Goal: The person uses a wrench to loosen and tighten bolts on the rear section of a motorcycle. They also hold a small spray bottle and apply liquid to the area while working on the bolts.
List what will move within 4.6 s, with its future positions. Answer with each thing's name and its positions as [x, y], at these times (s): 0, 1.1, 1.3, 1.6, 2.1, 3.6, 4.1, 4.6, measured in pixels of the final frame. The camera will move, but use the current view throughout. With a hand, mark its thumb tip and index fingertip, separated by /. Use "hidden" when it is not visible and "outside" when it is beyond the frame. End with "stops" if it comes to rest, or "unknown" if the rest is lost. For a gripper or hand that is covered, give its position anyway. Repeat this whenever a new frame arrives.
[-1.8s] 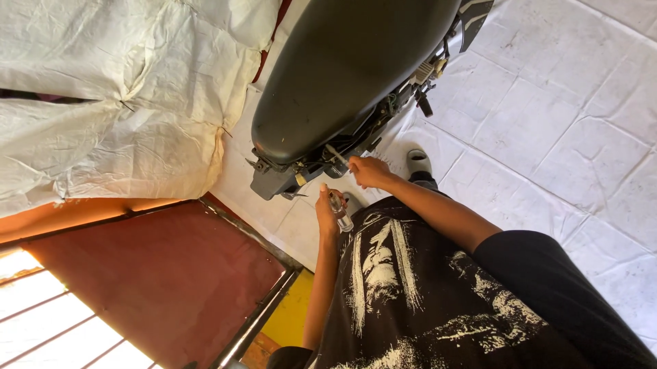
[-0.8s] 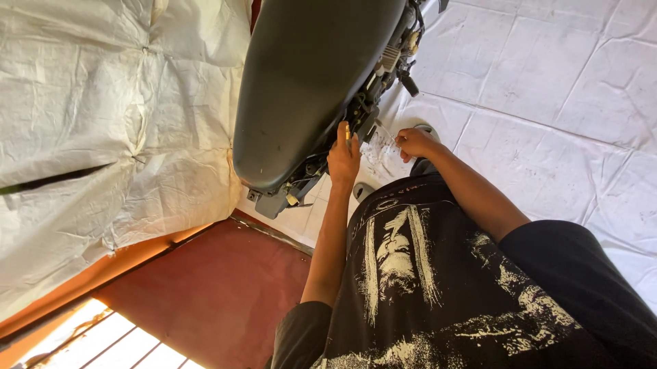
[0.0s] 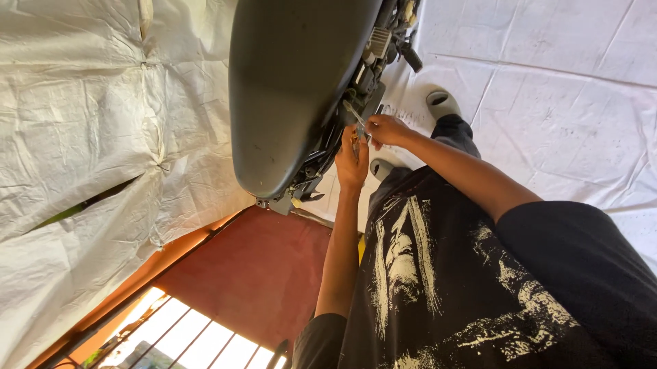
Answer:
small clear spray bottle with gold nozzle: [357, 144] [293, 141] [293, 142] [292, 140] [291, 145] [287, 149] stops
slim toothbrush-like tool: [359, 120] [352, 126] [350, 146] [348, 144] [347, 142] [353, 140] stops
left hand: [365, 139]/[355, 124] [299, 126]/[298, 133] [300, 129]/[299, 134] [298, 131]/[295, 136] [297, 135]/[293, 139] stops
right hand: [368, 127]/[367, 134] [357, 134]/[355, 140] [354, 149]/[352, 157] [352, 151]/[350, 157] [352, 149]/[349, 156] [357, 145]/[357, 152] stops

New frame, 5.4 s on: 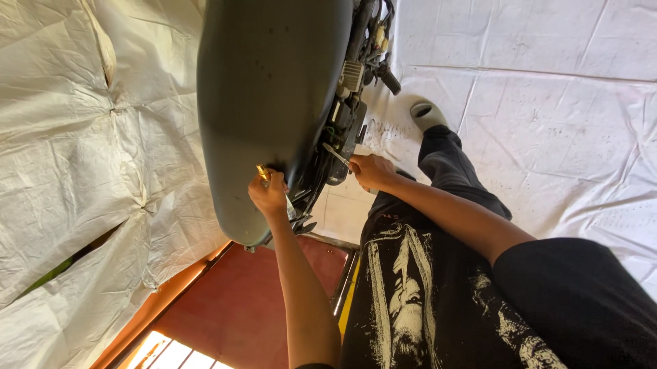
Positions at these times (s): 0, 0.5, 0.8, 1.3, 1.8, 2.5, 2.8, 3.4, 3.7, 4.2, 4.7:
small clear spray bottle with gold nozzle: [276, 192] [277, 191] [278, 188] [281, 194] [291, 191] [293, 197] [293, 198] [293, 198] [294, 200] [289, 198] [285, 193]
slim toothbrush-like tool: [345, 162] [344, 167] [344, 165] [343, 161] [345, 164] [349, 168] [345, 175] [351, 182] [348, 184] [347, 175] [351, 185]
left hand: [280, 177]/[281, 181] [281, 175]/[282, 179] [283, 172]/[283, 176] [284, 174]/[283, 180] [295, 170]/[295, 180] [298, 174]/[299, 182] [297, 174]/[296, 181] [298, 175]/[297, 180] [299, 179]/[300, 184] [293, 179]/[295, 185] [294, 183]/[294, 187]
right hand: [353, 166]/[350, 169] [351, 175]/[348, 178] [351, 172]/[349, 177] [350, 171]/[346, 172] [353, 175]/[346, 182] [358, 178]/[352, 182] [351, 183]/[347, 187] [361, 190]/[358, 188] [358, 192]/[356, 193] [356, 183]/[354, 186] [360, 190]/[359, 194]

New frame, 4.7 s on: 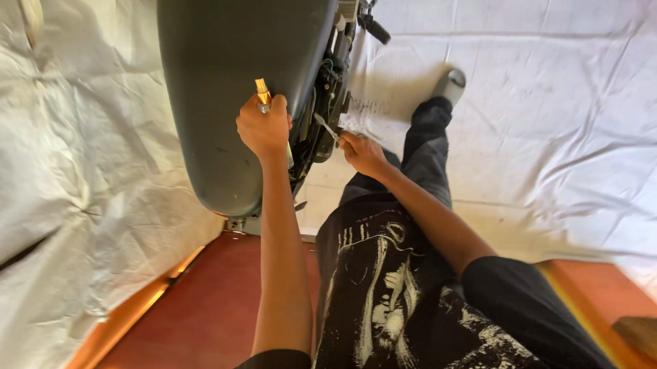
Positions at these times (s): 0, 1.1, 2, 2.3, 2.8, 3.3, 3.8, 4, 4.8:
small clear spray bottle with gold nozzle: [271, 118] [279, 114] [284, 112] [286, 119] [289, 125] [285, 127] [315, 86] [334, 135] [258, 232]
slim toothbrush-like tool: [335, 136] [350, 133] [356, 139] [360, 140] [358, 141] [356, 138] [379, 143] [389, 145] [367, 153]
left hand: [280, 106]/[280, 112] [284, 113]/[283, 117] [292, 112]/[289, 117] [291, 117]/[287, 120] [295, 122]/[288, 122] [290, 125]/[284, 127] [321, 88]/[319, 78] [352, 140]/[342, 118] [245, 221]/[269, 229]
right hand: [343, 141]/[343, 147] [359, 143]/[356, 148] [359, 144]/[362, 151] [365, 145]/[366, 152] [364, 143]/[371, 148] [367, 143]/[368, 149] [382, 139]/[375, 139] [381, 132]/[378, 138] [374, 158]/[371, 163]

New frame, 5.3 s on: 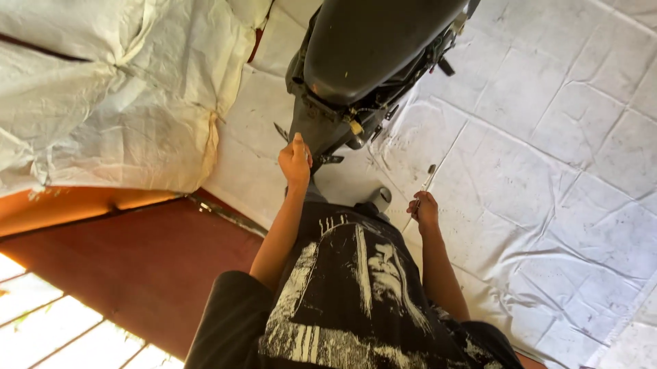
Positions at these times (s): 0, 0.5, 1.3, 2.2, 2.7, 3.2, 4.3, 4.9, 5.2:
small clear spray bottle with gold nozzle: [302, 156] [295, 154] [279, 138] [284, 144] [279, 144] [281, 141] [294, 131] [458, 108] [468, 100]
slim toothbrush-like tool: [424, 191] [371, 171] [398, 176] [404, 179] [404, 178] [406, 176] [402, 167] [405, 163] [402, 162]
left hand: [295, 134]/[311, 161] [302, 124]/[307, 148] [287, 149]/[278, 147] [286, 151]/[279, 152] [283, 150]/[274, 151] [283, 147]/[277, 147] [300, 135]/[287, 138] [466, 130]/[467, 120] [465, 123]/[464, 120]
right hand: [423, 193]/[415, 195] [371, 186]/[364, 186] [391, 190]/[384, 187] [398, 191]/[391, 190] [395, 191]/[390, 189] [397, 188]/[390, 187] [392, 181]/[386, 180] [397, 177]/[386, 175] [393, 174]/[384, 173]

